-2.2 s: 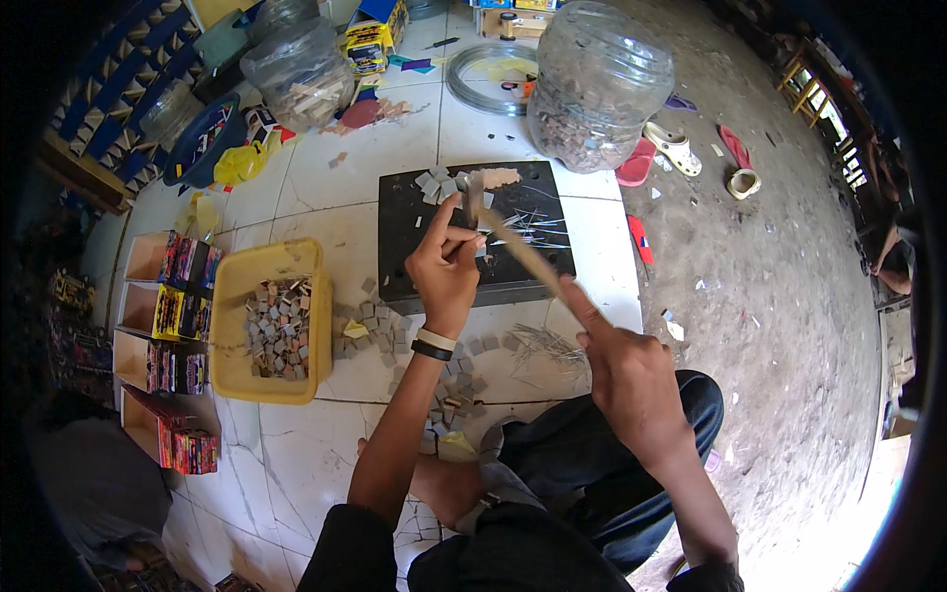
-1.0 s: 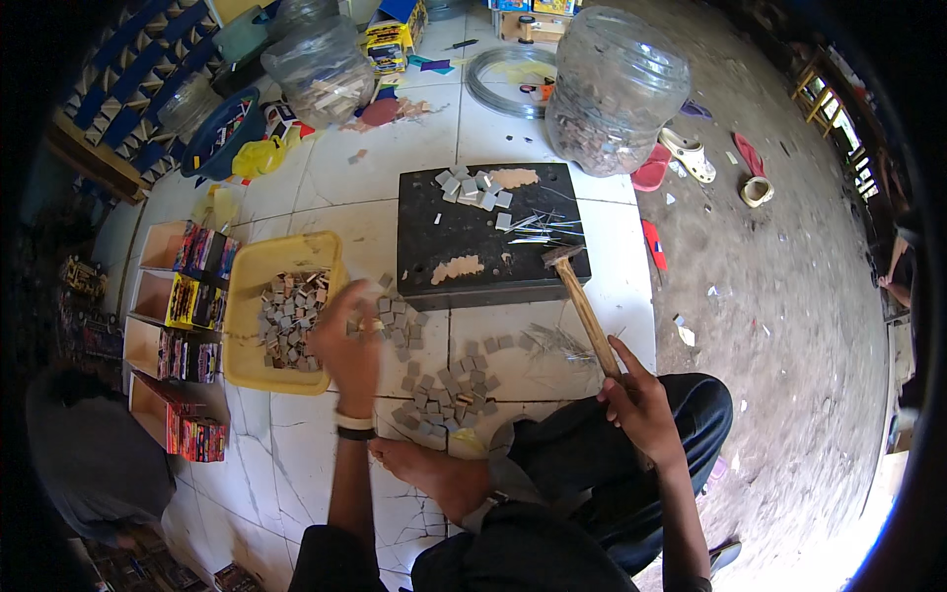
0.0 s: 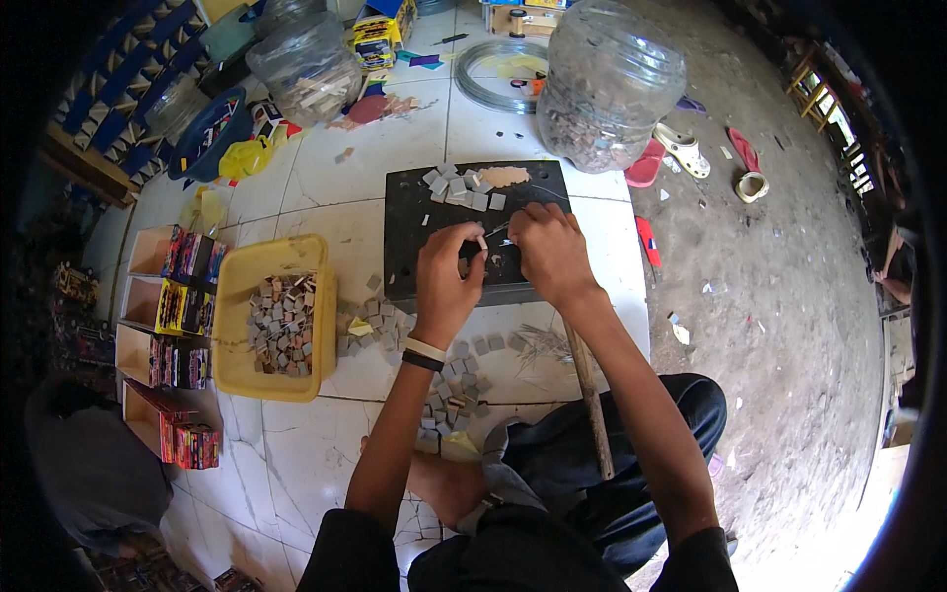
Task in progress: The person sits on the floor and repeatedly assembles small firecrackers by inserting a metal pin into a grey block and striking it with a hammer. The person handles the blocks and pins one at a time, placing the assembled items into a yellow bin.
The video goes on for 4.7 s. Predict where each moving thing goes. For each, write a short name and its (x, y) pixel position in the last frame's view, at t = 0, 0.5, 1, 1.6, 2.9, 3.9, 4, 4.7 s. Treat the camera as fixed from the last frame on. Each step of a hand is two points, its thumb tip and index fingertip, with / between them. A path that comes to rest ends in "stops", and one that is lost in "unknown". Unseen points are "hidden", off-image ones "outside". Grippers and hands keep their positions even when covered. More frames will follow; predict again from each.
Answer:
wooden-handled hammer: (582, 360) (582, 360) (582, 360) (582, 360) (582, 360) (582, 360) (582, 360) (587, 324)
thin metal pin: (500, 231) (501, 229) (508, 230) (533, 218) (446, 222) (470, 230) stops
left hand: (480, 254)/(478, 225) (472, 253)/(463, 216) (500, 250)/(498, 237) (514, 229)/(509, 207) (443, 221)/(440, 211) (465, 228)/(462, 218) (465, 228)/(462, 219) (472, 223)/(472, 216)
right hand: (530, 251)/(519, 232) (527, 236)/(521, 227) (514, 223)/(516, 211) (564, 217)/(554, 214) (478, 248)/(473, 227) (485, 254)/(476, 235) (485, 254)/(476, 235) (590, 360)/(591, 338)

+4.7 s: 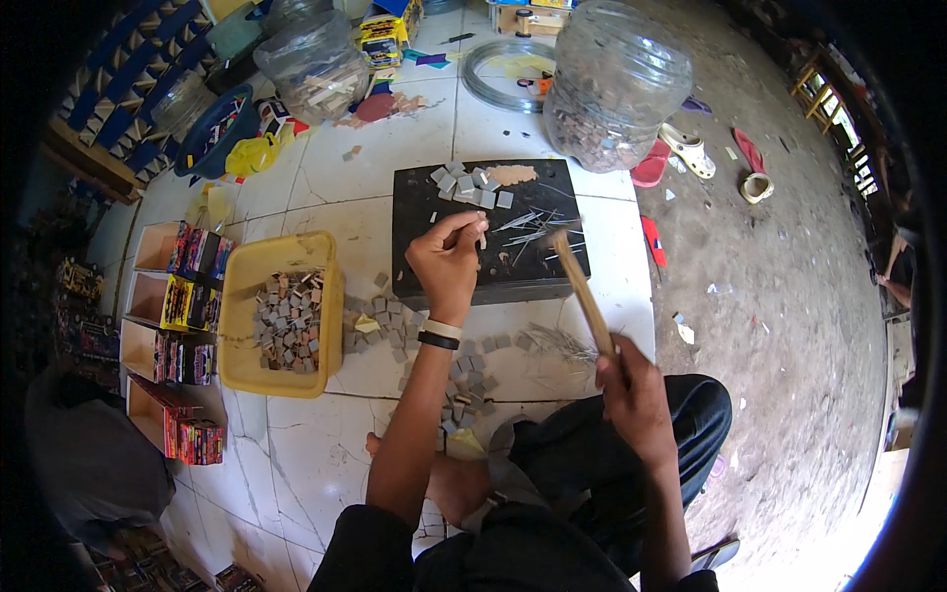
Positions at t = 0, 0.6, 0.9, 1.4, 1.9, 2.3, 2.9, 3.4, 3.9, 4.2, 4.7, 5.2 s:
wooden-handled hammer: (595, 321) (555, 256) (570, 238) (553, 268) (554, 273) (624, 338) (614, 350) (603, 361) stops
bunch of grey blocks: (465, 185) (465, 185) (465, 185) (465, 185) (465, 185) (465, 185) (465, 187) (482, 212) (474, 212) stops
small grey block: hidden hidden hidden hidden hidden hidden hidden hidden (489, 224) (501, 252) (504, 252) (509, 252)
thin metal pin: hidden hidden hidden hidden hidden hidden hidden hidden (544, 213) (529, 231) (513, 245) (509, 243)
left hand: (479, 220)/(479, 213) (479, 224)/(481, 217) (478, 226)/(471, 204) (477, 229)/(436, 186) (476, 228)/(440, 189) (273, 276)/(260, 259) (500, 181)/(484, 153) (478, 223)/(473, 196) (491, 236)/(479, 217) (508, 260)/(503, 240) stops
right hand: (596, 358)/(597, 337) (590, 328)/(572, 267) (592, 315)/(586, 247) (589, 318)/(571, 258) (589, 326)/(573, 270) (628, 375)/(627, 336) (562, 271)/(560, 229) (536, 243)/(524, 236) (547, 213)/(545, 208) (540, 222)/(538, 205) (520, 231)/(519, 227) (517, 231)/(515, 229)

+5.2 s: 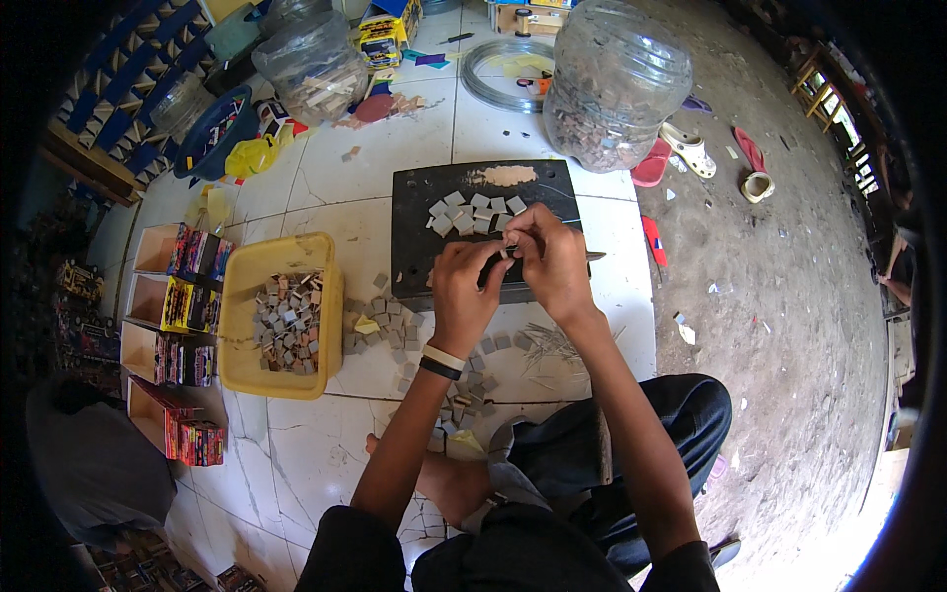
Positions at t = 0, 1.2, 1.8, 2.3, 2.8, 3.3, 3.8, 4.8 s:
wooden-handled hammer: (599, 392) (599, 392) (595, 358) (642, 346) (805, 195) hidden (850, 340) (632, 383)
small grey block: (509, 253) hidden (516, 268) (516, 268) (516, 268) (516, 268) (516, 268) (545, 360)
thin metal pin: (509, 244) (508, 238) hidden hidden hidden hidden (390, 433) (513, 405)
left hand: (505, 264)/(504, 243) (504, 242)/(505, 223) (464, 300)/(454, 268) (321, 489)/(311, 477) (155, 553)/(149, 535) (234, 534)/(229, 532) (372, 440)/(367, 429) (539, 365)/(540, 361)
right hand: (517, 232)/(514, 230) (544, 240)/(547, 207) (589, 404)/(621, 359) (649, 412)/(656, 356) (702, 320)/(673, 301) (750, 476)/(739, 486) (724, 491)/(712, 509) (581, 401)/(590, 374)

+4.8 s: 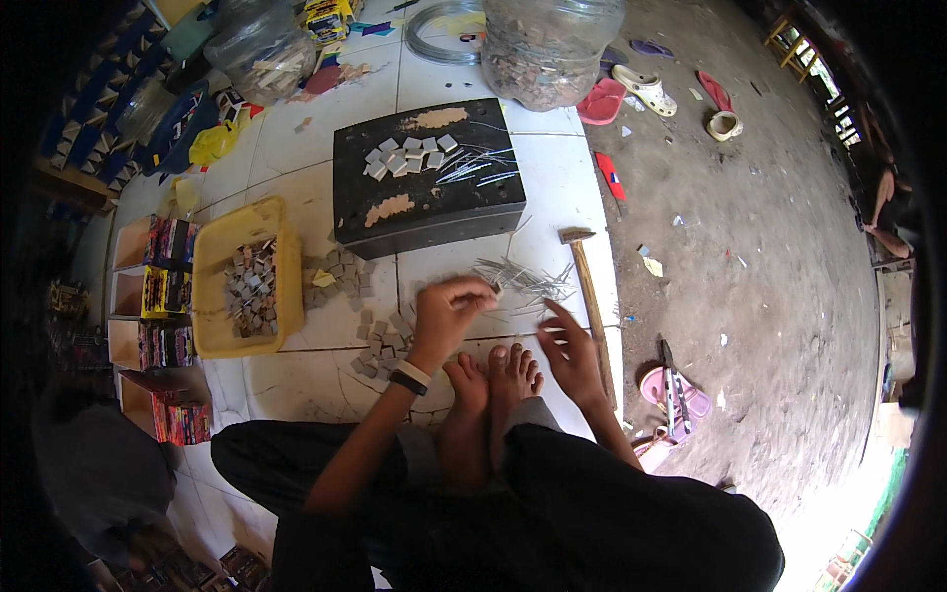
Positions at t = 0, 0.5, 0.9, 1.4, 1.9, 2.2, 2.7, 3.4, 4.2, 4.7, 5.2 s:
wooden-handled hammer: (595, 318) (595, 318) (595, 318) (595, 318) (595, 318) (595, 318) (595, 311) (582, 387) (570, 414) (566, 409) (563, 407)
small grey block: (493, 292) (513, 324) (529, 354) (518, 354) (517, 355) (522, 352) hidden hidden hidden hidden hidden
thin metal pin: (464, 339) (505, 331) (508, 335) (522, 340) (522, 340) (513, 342) (520, 347) hidden hidden hidden hidden
left hand: (489, 298)/(490, 295) (500, 330)/(502, 322) (496, 332)/(497, 326) (512, 341)/(516, 335) (513, 341)/(512, 337) (517, 342)/(509, 342) (515, 341)/(510, 341) (514, 350)/(513, 348) stops
right hand: (541, 336)/(548, 308) (520, 329)/(522, 325) (534, 364)/(533, 358) (519, 358)/(526, 359) (519, 361)/(522, 357) (532, 355)/(534, 342) (591, 335)/(605, 311) (585, 420)/(592, 374) (577, 460)/(577, 414) stops

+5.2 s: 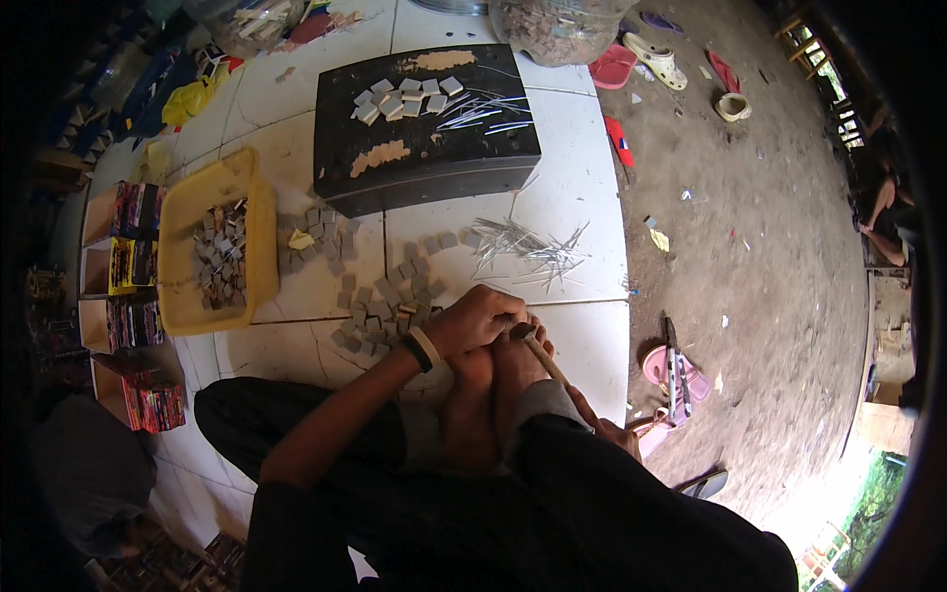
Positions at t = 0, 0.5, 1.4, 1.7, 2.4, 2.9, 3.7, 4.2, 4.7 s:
wooden-handled hammer: (567, 386) (568, 383) (602, 371) (595, 374) (595, 367) (595, 369) (593, 405) stops
small grey block: hidden hidden hidden hidden (442, 166) (474, 233) (515, 322) stops
thin metal pin: hidden hidden hidden hidden hidden hidden (507, 239) (528, 274) (537, 278)
left hand: (512, 322)/(517, 323) (514, 322)/(519, 321) (419, 281)/(424, 275) (242, 196)/(237, 176) (437, 188)/(442, 162) (512, 325)/(506, 321) (503, 246)/(501, 240) (506, 269)/(510, 263) (525, 286)/(530, 277)
right hand: (576, 443)/(579, 394) (580, 438)/(582, 390) (593, 410)/(608, 370) (586, 405)/(603, 367) (583, 398)/(603, 362) (583, 396)/(604, 361) (600, 364)/(621, 332) (545, 286)/(546, 270) (543, 280)/(542, 272)

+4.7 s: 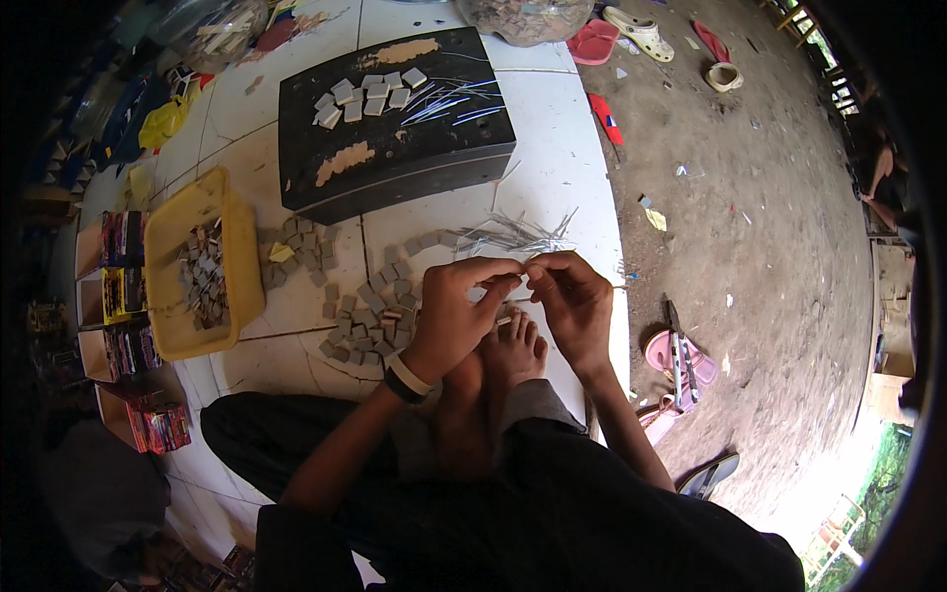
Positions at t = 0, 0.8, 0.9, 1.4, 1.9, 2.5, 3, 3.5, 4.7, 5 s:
wooden-handled hammer: (590, 403) (590, 403) (590, 403) (590, 403) (590, 403) (594, 358) (569, 379) (566, 382) (603, 363) (604, 357)
thin metal pin: (524, 272) (514, 292) (514, 287) (513, 299) (510, 308) (510, 309) hidden hidden hidden hidden
left hand: (511, 282)/(515, 272) (510, 291)/(512, 285) (510, 290)/(513, 285) (509, 298)/(510, 295) (507, 311)/(509, 306) (507, 311)/(505, 308) (503, 321)/(500, 316) (496, 319)/(504, 315) (291, 241)/(289, 223) (447, 247)/(464, 219)
right hand: (530, 274)/(529, 266) (523, 288)/(523, 279) (523, 287)/(523, 278) (524, 302)/(520, 290) (597, 338)/(609, 315) (587, 369)/(597, 352) (575, 407)/(566, 359) (570, 411)/(563, 364) (592, 383)/(613, 341) (590, 378)/(612, 338)

